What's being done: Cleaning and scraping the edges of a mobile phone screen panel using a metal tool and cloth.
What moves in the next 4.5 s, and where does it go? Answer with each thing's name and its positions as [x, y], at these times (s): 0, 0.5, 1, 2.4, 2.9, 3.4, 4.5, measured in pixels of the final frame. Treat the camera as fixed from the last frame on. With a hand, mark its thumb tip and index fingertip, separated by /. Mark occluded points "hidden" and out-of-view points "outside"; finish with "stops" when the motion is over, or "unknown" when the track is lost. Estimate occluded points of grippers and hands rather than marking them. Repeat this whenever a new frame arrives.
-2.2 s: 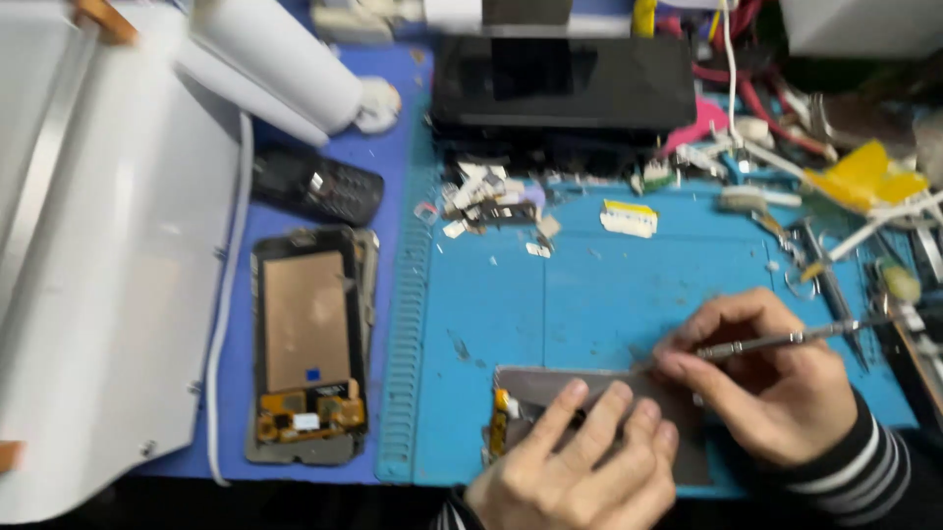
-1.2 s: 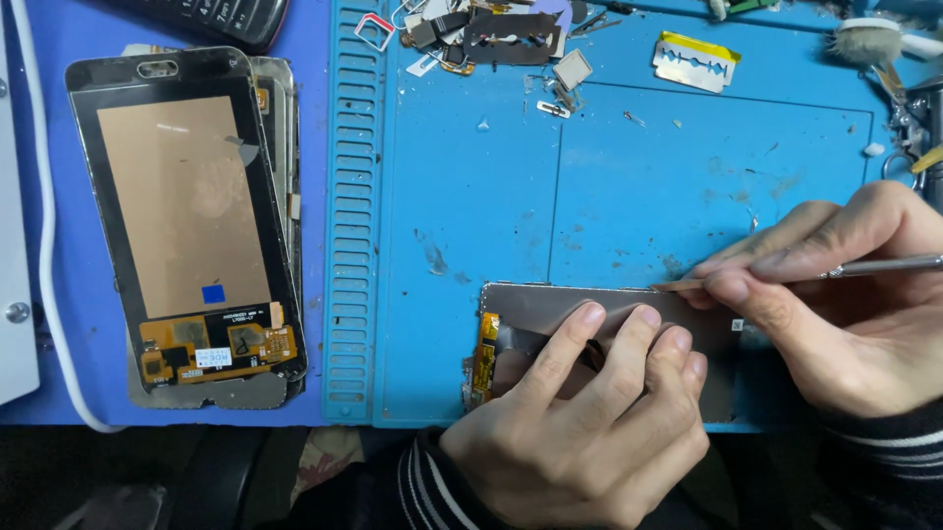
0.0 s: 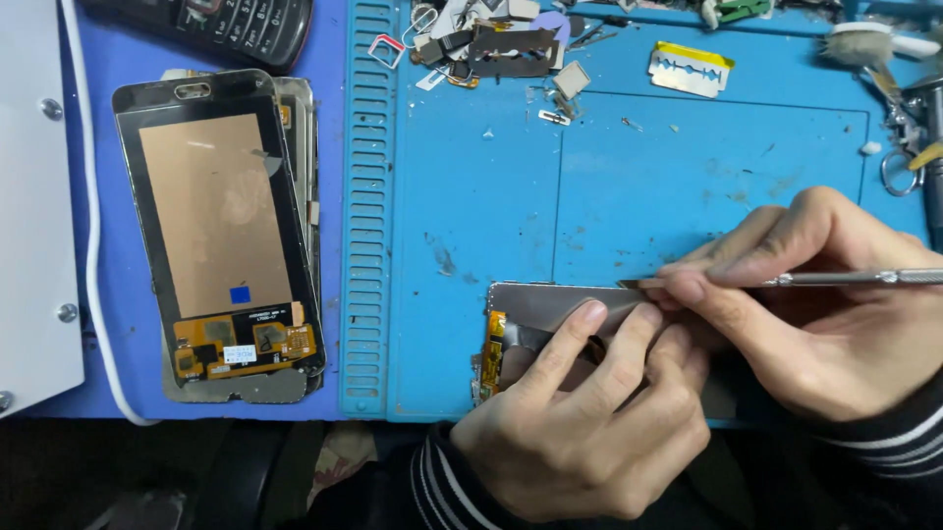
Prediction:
slim metal scraping tool: [832, 277] [842, 323] [856, 280] [871, 276] [879, 287] [860, 293] [868, 300]
left hand: [683, 374]/[689, 355] [667, 356]/[724, 368] [653, 310]/[672, 307] [648, 336]/[713, 332] [677, 368]/[727, 352] [663, 346]/[729, 339] [656, 352]/[737, 353]
right hand: [689, 287]/[756, 288] [698, 344]/[749, 340] [687, 291]/[756, 300] [706, 296]/[762, 301] [713, 302]/[763, 308] [703, 310]/[747, 312] [693, 317]/[743, 327]

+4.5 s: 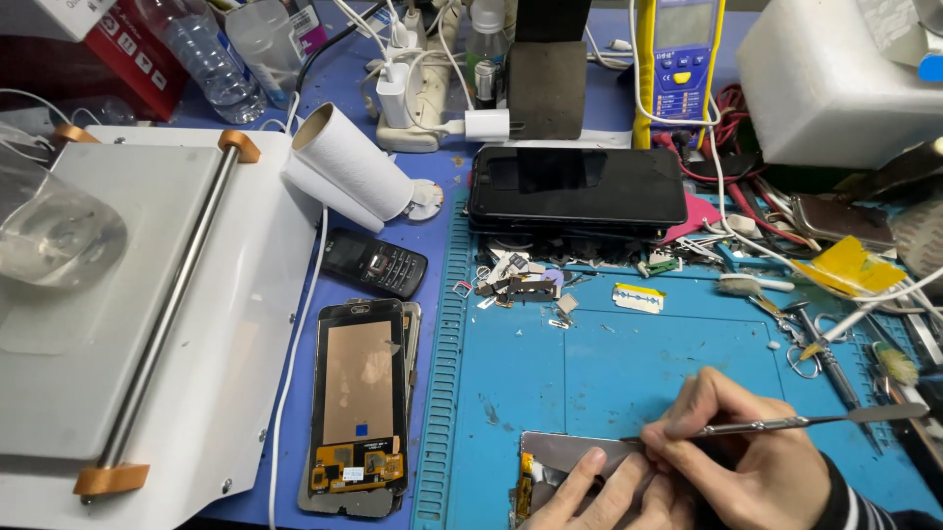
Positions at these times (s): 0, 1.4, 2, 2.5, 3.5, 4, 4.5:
slim metal scraping tool: [759, 425] [735, 412] [753, 416] [764, 421] [757, 416] [752, 422] [767, 422]
left hand: [638, 476]/[685, 467] [655, 493]/[653, 474] stops
right hand: [657, 446]/[688, 449] [658, 433]/[694, 429] [670, 434]/[711, 431] [681, 438]/[720, 433] [675, 432]/[718, 432] [667, 435]/[708, 435] [684, 434]/[723, 426]

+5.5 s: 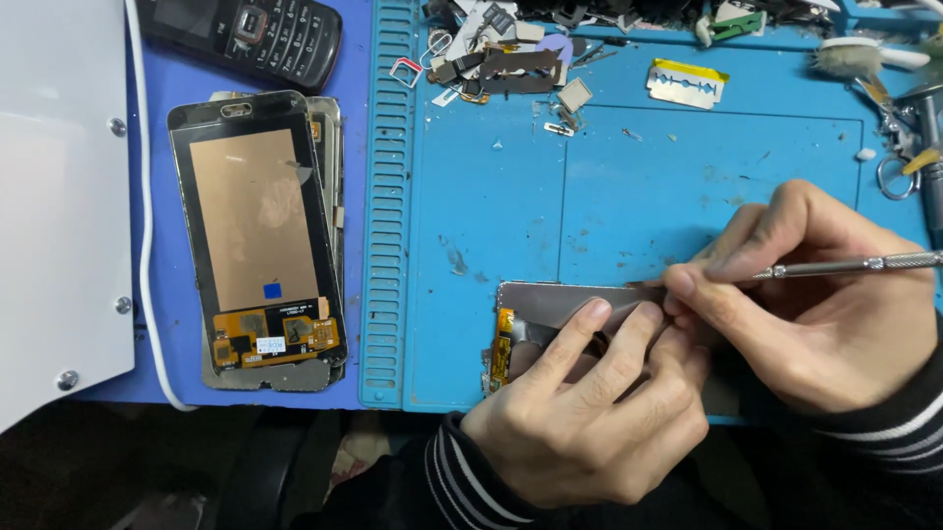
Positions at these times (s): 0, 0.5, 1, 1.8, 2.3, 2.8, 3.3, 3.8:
slim metal scraping tool: [828, 266] [851, 263] [900, 274] [870, 265] [900, 273] [913, 273] [874, 285] [931, 276]
left hand: [688, 378]/[687, 357] [694, 387]/[695, 367] [649, 338]/[706, 352] [667, 364]/[730, 358] [667, 365]/[740, 358] [673, 371]/[732, 369] [660, 363]/[744, 366] [671, 373]/[728, 377]
right hand: [684, 288]/[742, 287] [697, 287]/[762, 284] [719, 295]/[778, 304] [678, 293]/[722, 296] [693, 301]/[743, 303] [710, 300]/[762, 302] [683, 306]/[736, 316] [758, 289]/[796, 239]

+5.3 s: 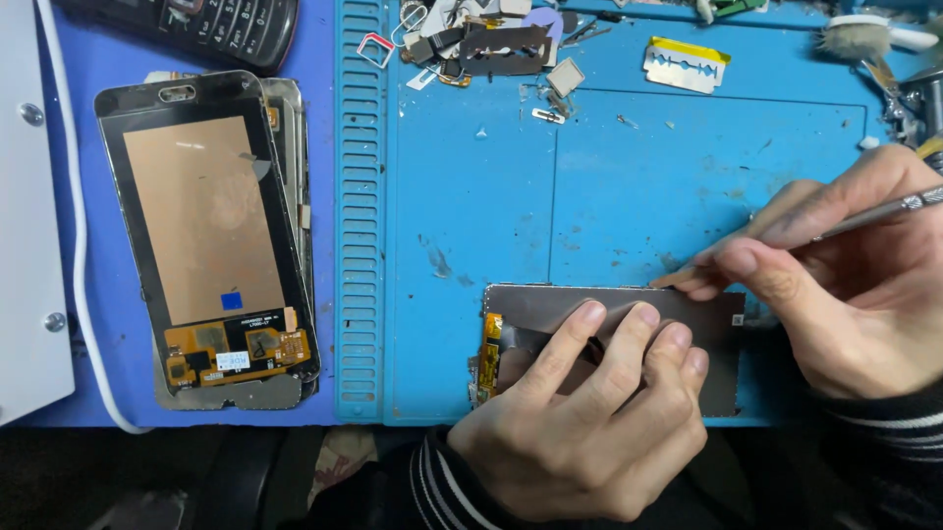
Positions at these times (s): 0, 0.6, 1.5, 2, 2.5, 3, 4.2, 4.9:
slim metal scraping tool: [872, 215] [829, 227] [826, 231] [836, 231] [836, 229] [841, 225] [851, 228] [833, 222]
right hand: [745, 254]/[801, 218] [686, 270]/[754, 248] [685, 268]/[752, 251] [699, 267]/[760, 243] [696, 265]/[758, 247] [705, 252]/[773, 242] [704, 267]/[779, 252] [694, 261]/[761, 246]

